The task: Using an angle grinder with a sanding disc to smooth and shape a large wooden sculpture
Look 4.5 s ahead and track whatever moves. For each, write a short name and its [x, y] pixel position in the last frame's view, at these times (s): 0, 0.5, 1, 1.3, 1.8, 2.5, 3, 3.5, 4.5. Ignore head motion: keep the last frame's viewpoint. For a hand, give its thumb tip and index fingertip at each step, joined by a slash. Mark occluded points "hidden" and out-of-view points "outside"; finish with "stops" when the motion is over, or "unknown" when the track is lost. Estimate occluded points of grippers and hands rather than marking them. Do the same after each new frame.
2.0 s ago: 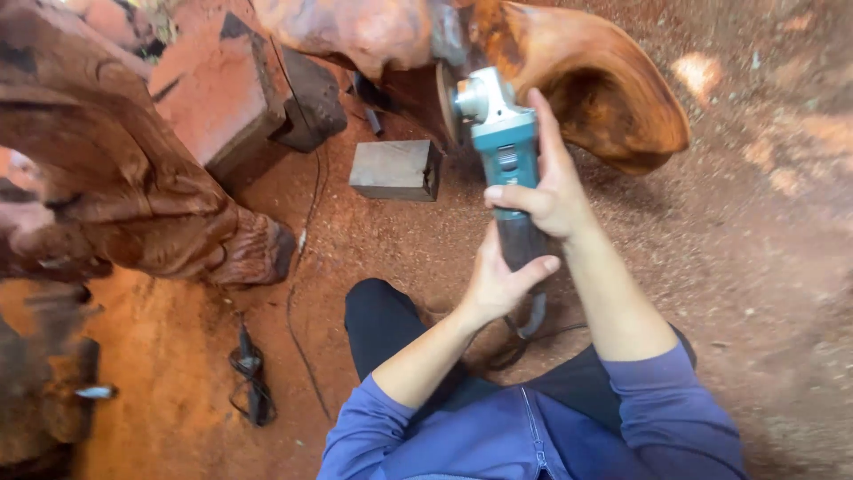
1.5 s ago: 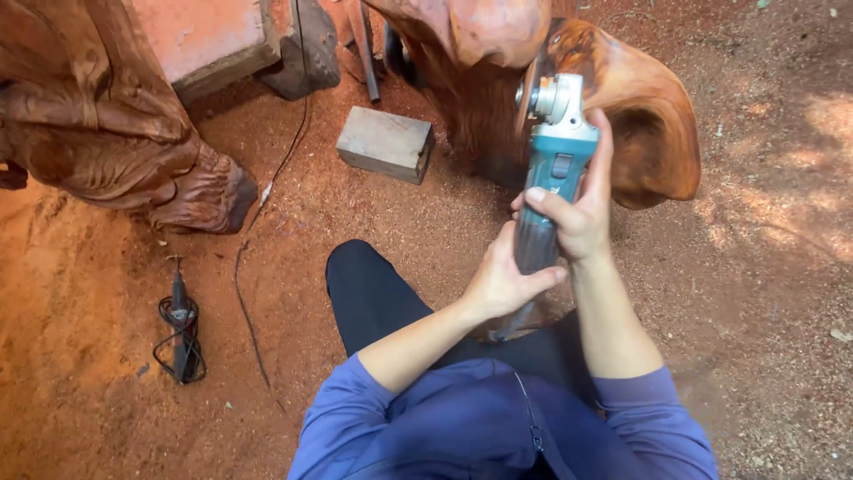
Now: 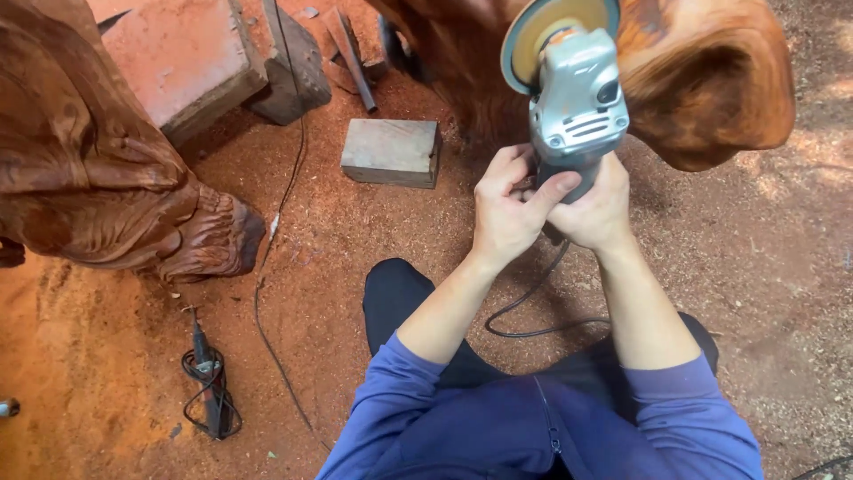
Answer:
teal and silver angle grinder with sanding disc: [577, 113] [528, 114] [449, 76] [425, 62] [389, 57] [433, 78] [427, 87] [462, 88] [439, 75]
left hand: [576, 180]/[554, 159] [533, 175]/[528, 165] [451, 125]/[461, 130] [428, 118]/[443, 125] [384, 103]/[401, 119] [432, 119]/[447, 118] [437, 127]/[448, 126] [460, 132]/[469, 131] [446, 123]/[446, 127]
right hand: [531, 184]/[564, 157] [507, 161]/[541, 143] [441, 134]/[480, 116] [421, 141]/[457, 116] [377, 139]/[414, 111] [433, 151]/[462, 119] [441, 155]/[467, 119] [453, 153]/[487, 123] [433, 145]/[462, 113]

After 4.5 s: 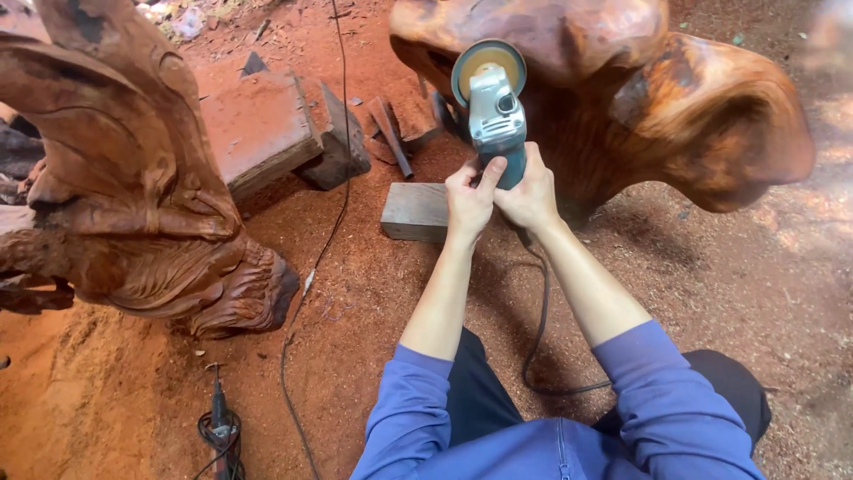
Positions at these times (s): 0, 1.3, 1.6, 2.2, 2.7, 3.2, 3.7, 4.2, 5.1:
teal and silver angle grinder with sanding disc: [497, 124] [512, 259] [505, 261] [542, 251] [604, 181] [588, 165] [592, 164] [707, 196] [684, 182]
left hand: [504, 161]/[502, 166] [689, 471]/[691, 461] outside [570, 346]/[542, 308] [595, 251]/[572, 201] [591, 198]/[587, 191] [598, 198]/[585, 190] [559, 423]/[553, 430] [631, 238]/[619, 193]
right hand: [486, 183]/[513, 158] [508, 299]/[518, 270] [494, 301]/[508, 273] [526, 300]/[540, 265] [563, 229]/[608, 198] [572, 209]/[604, 173] [571, 200]/[604, 177] [646, 226]/[687, 185] [628, 208]/[677, 169]

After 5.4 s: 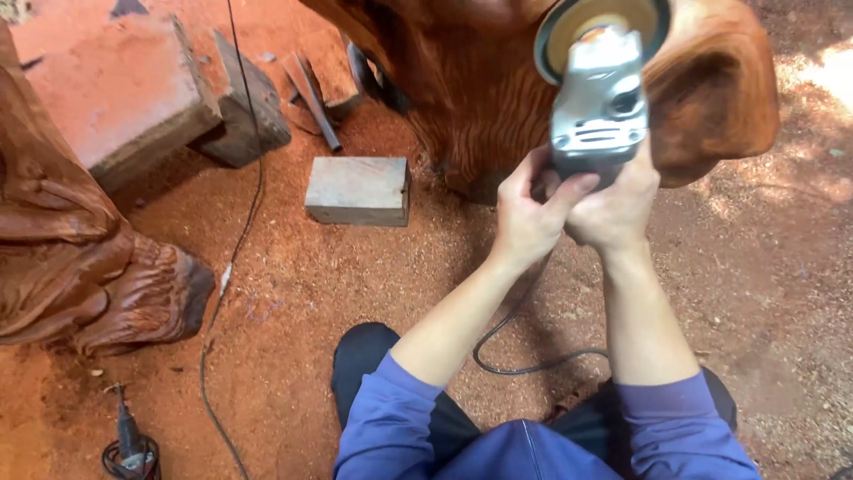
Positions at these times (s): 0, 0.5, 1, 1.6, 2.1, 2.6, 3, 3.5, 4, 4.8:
teal and silver angle grinder with sanding disc: [600, 113] [584, 111] [600, 109] [575, 116] [571, 120] [582, 117] [580, 129] [569, 127] [587, 122] [523, 140]
left hand: [604, 179]/[576, 145] [595, 171]/[578, 157] [607, 172]/[576, 158] [593, 177]/[556, 167] [587, 180]/[550, 165] [595, 180]/[551, 161] [592, 202]/[551, 171] [574, 177]/[574, 174] [584, 193]/[554, 168] [537, 177]/[533, 170]
right hand: [555, 177]/[602, 143] [561, 171]/[600, 142] [551, 170]/[594, 142] [544, 183]/[568, 157] [547, 182]/[564, 159] [550, 190]/[558, 167] [538, 205]/[541, 167] [542, 198]/[585, 159] [541, 202]/[546, 165] [515, 182]/[556, 145]

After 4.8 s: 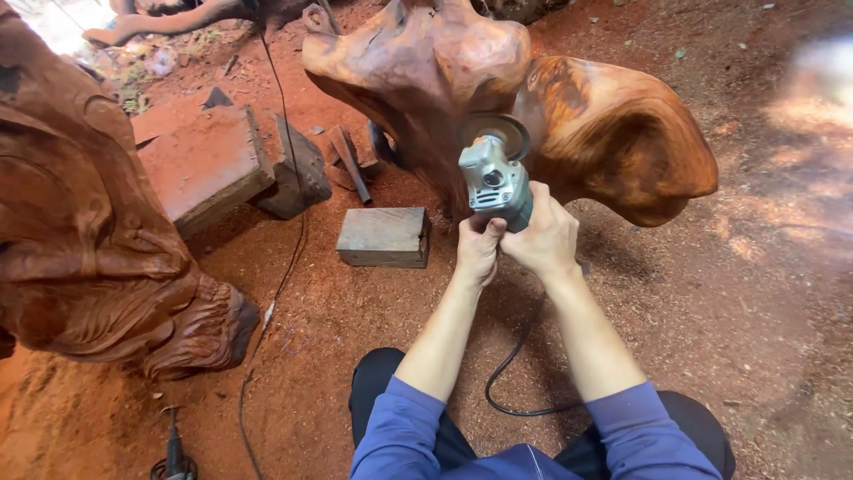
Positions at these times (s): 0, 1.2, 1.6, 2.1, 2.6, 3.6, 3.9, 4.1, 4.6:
teal and silver angle grinder with sanding disc: [497, 184] [496, 175] [508, 180] [502, 174] [505, 175] [480, 163] stops
left hand: [509, 215]/[509, 209] [505, 206]/[503, 197] [525, 217]/[512, 197] [520, 212]/[512, 191] [516, 218]/[508, 191] [495, 195]/[485, 180] [491, 196]/[484, 182] [489, 195]/[485, 182] [497, 197]/[490, 181]
right hand: [491, 219]/[526, 188] [500, 218]/[528, 184] [510, 214]/[532, 182] [513, 210]/[525, 180] [513, 213]/[522, 181] [492, 201]/[508, 180] [484, 202]/[502, 180] [484, 203]/[504, 180] [487, 201]/[508, 172]

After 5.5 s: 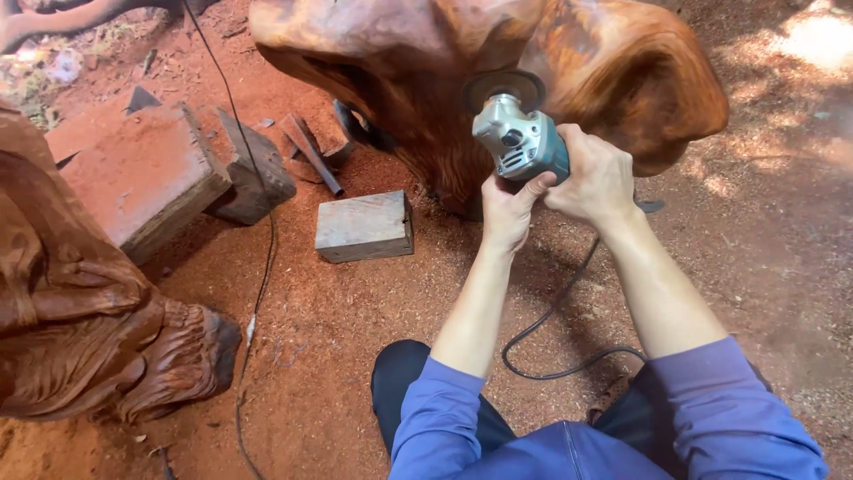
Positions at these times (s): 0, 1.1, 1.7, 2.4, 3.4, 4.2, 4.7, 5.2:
teal and silver angle grinder with sanding disc: [518, 140] [544, 126] [554, 128] [532, 130] [523, 121] [517, 140] [513, 141] [505, 132]
left hand: [559, 176]/[534, 157] [595, 165]/[560, 148] [593, 168]/[553, 156] [583, 171]/[557, 158] [567, 168]/[535, 157] [556, 178]/[530, 165] [556, 177]/[529, 168] [524, 166]/[509, 156]
right hand: [536, 177]/[558, 137] [551, 173]/[564, 138] [542, 175]/[557, 137] [543, 182]/[564, 138] [522, 181]/[537, 143] [511, 186]/[535, 153] [521, 185]/[530, 150] [508, 181]/[513, 148]

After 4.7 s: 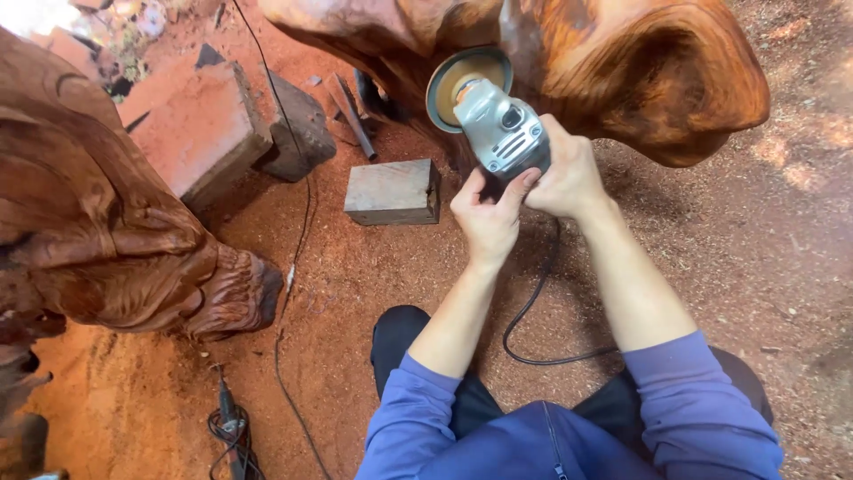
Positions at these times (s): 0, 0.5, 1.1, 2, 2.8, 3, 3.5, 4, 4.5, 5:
teal and silver angle grinder with sanding disc: [501, 132] [487, 124] [484, 126] [483, 142] [480, 141] [488, 142] [503, 134] [530, 113] [523, 123] [534, 110]
left hand: [542, 173]/[515, 162] [507, 160]/[490, 149] [514, 166]/[490, 156] [517, 178]/[487, 170] [511, 178]/[489, 163] [521, 182]/[497, 161] [528, 182]/[510, 162] [552, 177]/[527, 156] [552, 177]/[527, 158] [553, 171]/[534, 154]
right hand: [509, 177]/[523, 140] [489, 175]/[497, 140] [476, 172]/[483, 150] [480, 190]/[484, 168] [490, 184]/[499, 150] [489, 183]/[507, 145] [500, 177]/[530, 135] [528, 171]/[544, 144] [528, 172]/[549, 142] [540, 165]/[557, 130]

